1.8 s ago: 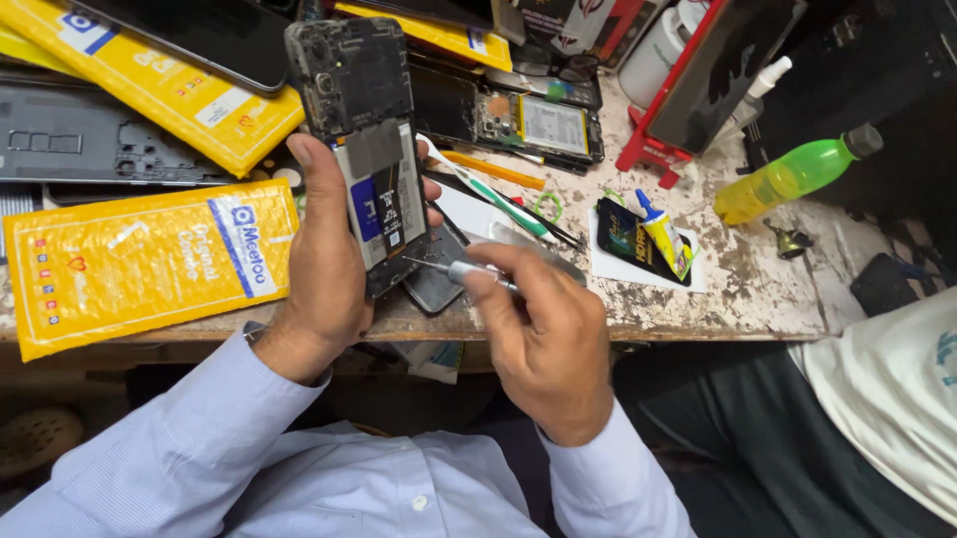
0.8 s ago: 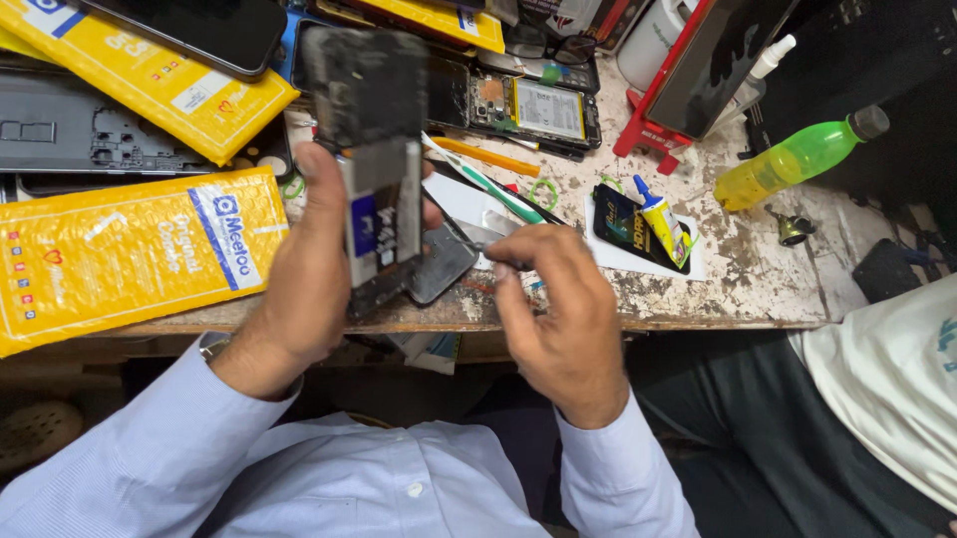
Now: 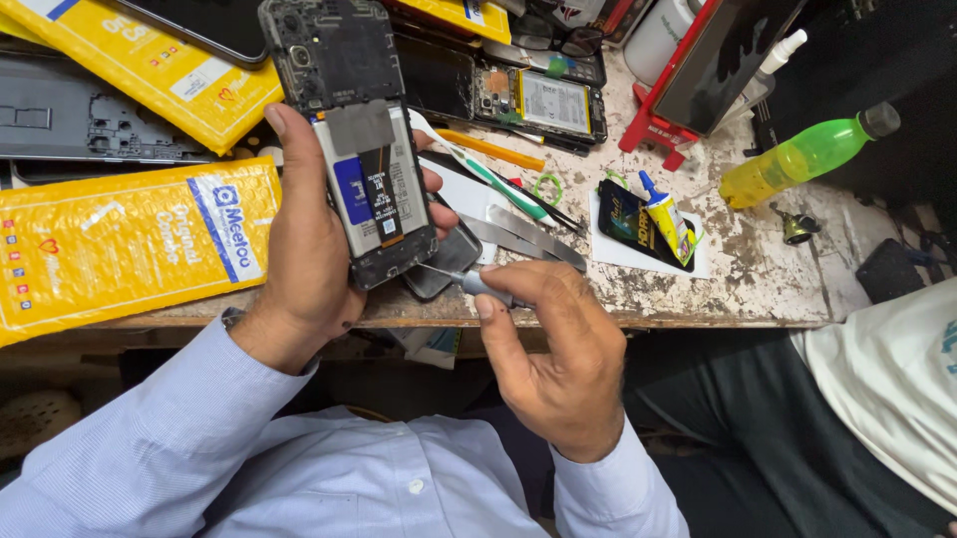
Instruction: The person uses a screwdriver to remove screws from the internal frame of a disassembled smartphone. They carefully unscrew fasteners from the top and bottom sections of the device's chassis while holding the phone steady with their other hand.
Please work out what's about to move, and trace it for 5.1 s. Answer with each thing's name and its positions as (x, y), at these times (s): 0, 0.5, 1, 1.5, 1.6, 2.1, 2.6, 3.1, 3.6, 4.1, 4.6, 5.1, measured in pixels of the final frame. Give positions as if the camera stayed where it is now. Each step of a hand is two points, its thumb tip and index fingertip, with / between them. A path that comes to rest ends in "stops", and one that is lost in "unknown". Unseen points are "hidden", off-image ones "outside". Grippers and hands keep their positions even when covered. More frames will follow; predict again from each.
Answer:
opened smartphone with exposed battery: (354, 138) (360, 135) (358, 133) (358, 129) (364, 129) (367, 121) (365, 135) (420, 161) (392, 146) stops
small silver precision screwdriver: (478, 284) (471, 285) (470, 280) (471, 271) (479, 266) (483, 266) (516, 250) (502, 261) (453, 277) stops
left hand: (262, 103)/(418, 139) (269, 103)/(419, 139) (271, 98)/(417, 135) (270, 94)/(417, 132) (278, 95)/(420, 134) (280, 84)/(422, 124) (294, 98)/(419, 141) (356, 118)/(458, 178) (294, 95)/(442, 148) (297, 97)/(432, 145) stops
right hand: (487, 296)/(497, 275) (467, 293)/(481, 272) (471, 299)/(483, 261) (477, 285)/(482, 239) (477, 279)/(493, 233) (473, 283)/(494, 249) (523, 270)/(521, 253) (520, 286)/(518, 266) (462, 294)/(474, 271) (459, 282)/(475, 266) stops

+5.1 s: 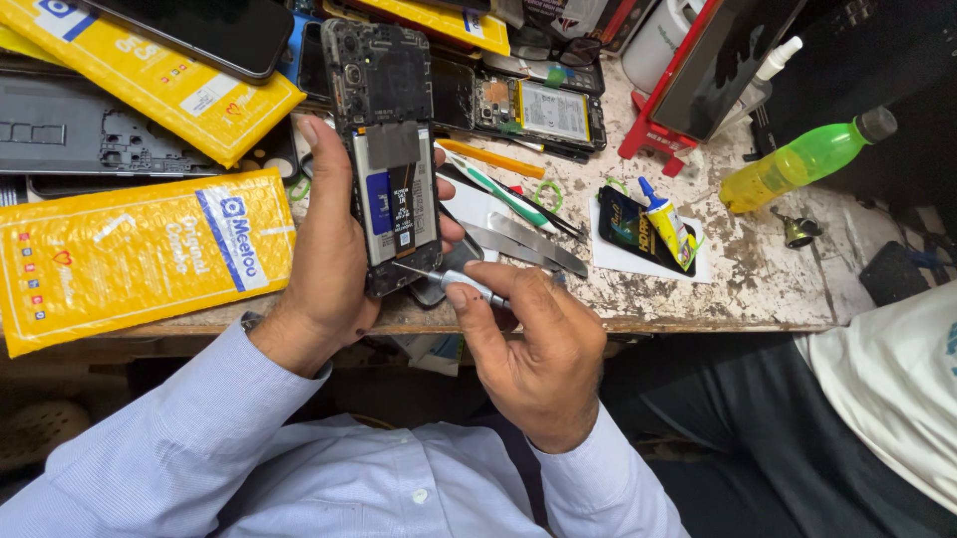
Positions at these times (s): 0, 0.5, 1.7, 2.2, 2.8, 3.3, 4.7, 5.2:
opened smartphone with exposed battery: (389, 155) (395, 157) (396, 144) (401, 140) (416, 173) (407, 163) (402, 157) (402, 148)
small silver precision screwdriver: (459, 282) (458, 282) (466, 273) (475, 268) (494, 267) (479, 294) (450, 291) (451, 279)
left hand: (301, 115)/(429, 156) (311, 121)/(436, 160) (314, 105)/(439, 144) (319, 99)/(443, 142) (337, 136)/(448, 182) (320, 108)/(446, 166) (317, 111)/(436, 157) (314, 105)/(432, 145)
right hand: (455, 287)/(474, 272) (450, 301)/(465, 268) (485, 264)/(489, 227) (478, 277)/(488, 249) (500, 281)/(497, 256) (493, 307)/(502, 282) (455, 307)/(460, 266) (469, 277)/(465, 249)

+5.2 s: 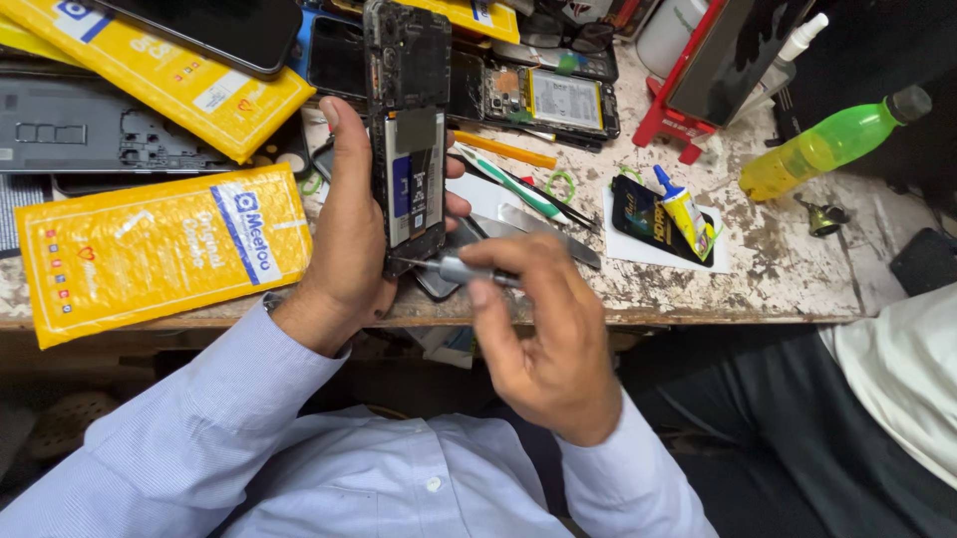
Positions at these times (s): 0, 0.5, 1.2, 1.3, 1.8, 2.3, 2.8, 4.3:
opened smartphone with exposed battery: (410, 138) (404, 134) (405, 132) (405, 133) (411, 134) (403, 126) (388, 121) (379, 137)
small silver precision screwdriver: (461, 269) (464, 271) (460, 271) (460, 272) (465, 270) (462, 260) (479, 261) (474, 280)
left hand: (320, 96)/(441, 135) (314, 94)/(439, 130) (315, 90)/(439, 129) (317, 90)/(442, 130) (323, 89)/(445, 130) (314, 81)/(437, 122) (289, 74)/(427, 119) (278, 83)/(432, 138)
right hand: (479, 266)/(474, 238) (482, 276)/(479, 255) (481, 279)/(477, 259) (476, 279)/(477, 259) (480, 265)/(476, 240) (477, 270)/(481, 247) (497, 279)/(502, 255) (485, 294)/(491, 270)

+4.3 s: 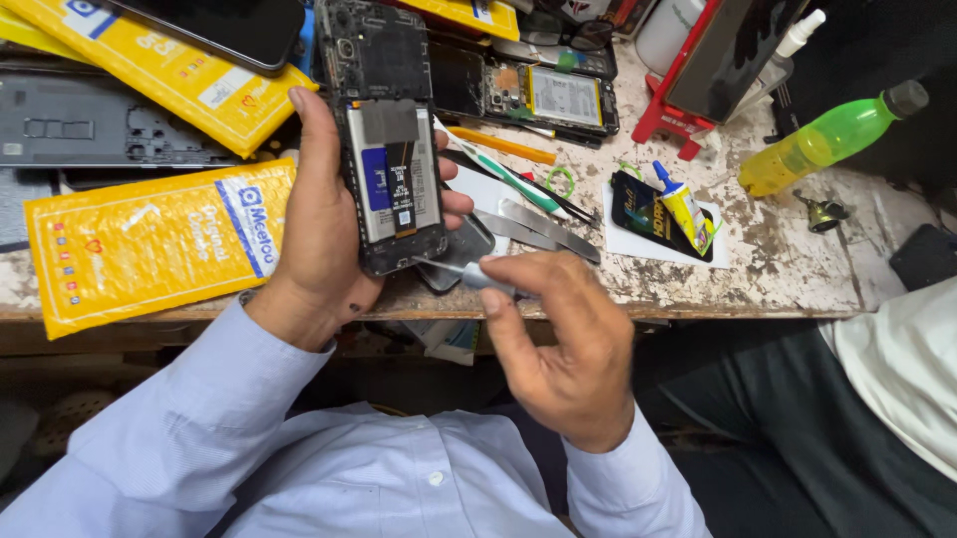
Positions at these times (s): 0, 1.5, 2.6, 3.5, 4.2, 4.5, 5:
opened smartphone with exposed battery: (384, 134) (374, 117) (376, 113) (384, 159) (371, 124) (319, 124) (334, 175)
small silver precision screwdriver: (478, 275) (451, 271) (445, 279) (610, 303) (429, 279) (480, 267) (523, 199)
left hand: (284, 81)/(436, 135) (276, 82)/(421, 116) (269, 63)/(422, 109) (294, 113)/(429, 142) (277, 95)/(414, 113) (203, 109)/(368, 108) (226, 142)/(385, 145)
right hand: (489, 289)/(495, 264) (452, 283)/(460, 243) (469, 285)/(465, 267) (647, 270)/(612, 271) (401, 273)/(403, 253) (454, 258)/(452, 242) (517, 216)/(524, 188)

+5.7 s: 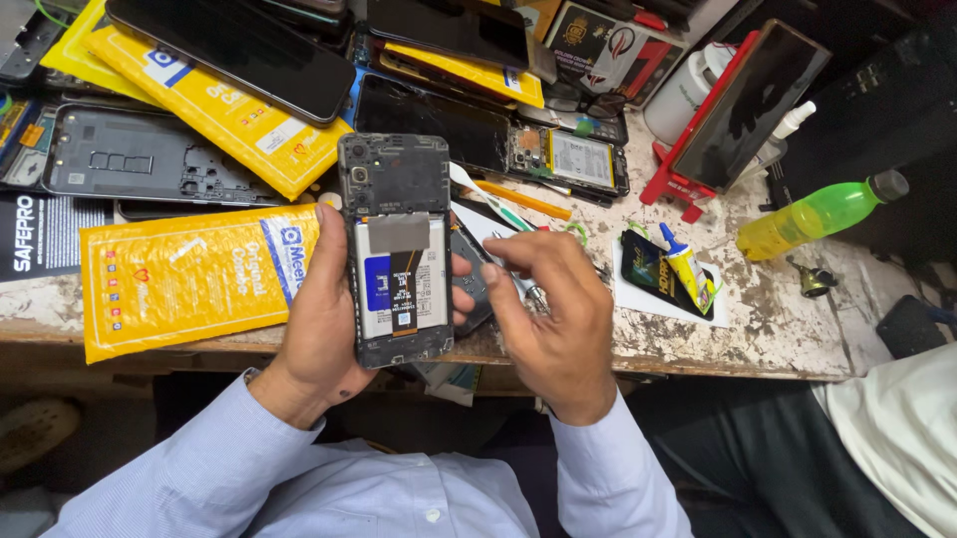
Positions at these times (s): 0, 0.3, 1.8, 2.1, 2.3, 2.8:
opened smartphone with exposed battery: (398, 247) (411, 258) (402, 329) (395, 334) (393, 335) (402, 330)
flat metal pry tool: hidden hidden (556, 260) (563, 222) (560, 222) (471, 288)
left hand: (319, 208)/(446, 226) (344, 216)/(454, 253) (410, 286)/(432, 263) (399, 294)/(426, 271) (397, 297)/(422, 271) (418, 308)/(436, 282)
right hand: (495, 266)/(496, 240) (455, 230)/(446, 167) (538, 266)/(548, 248) (557, 233)/(566, 224) (560, 237)/(558, 228) (475, 297)/(480, 293)

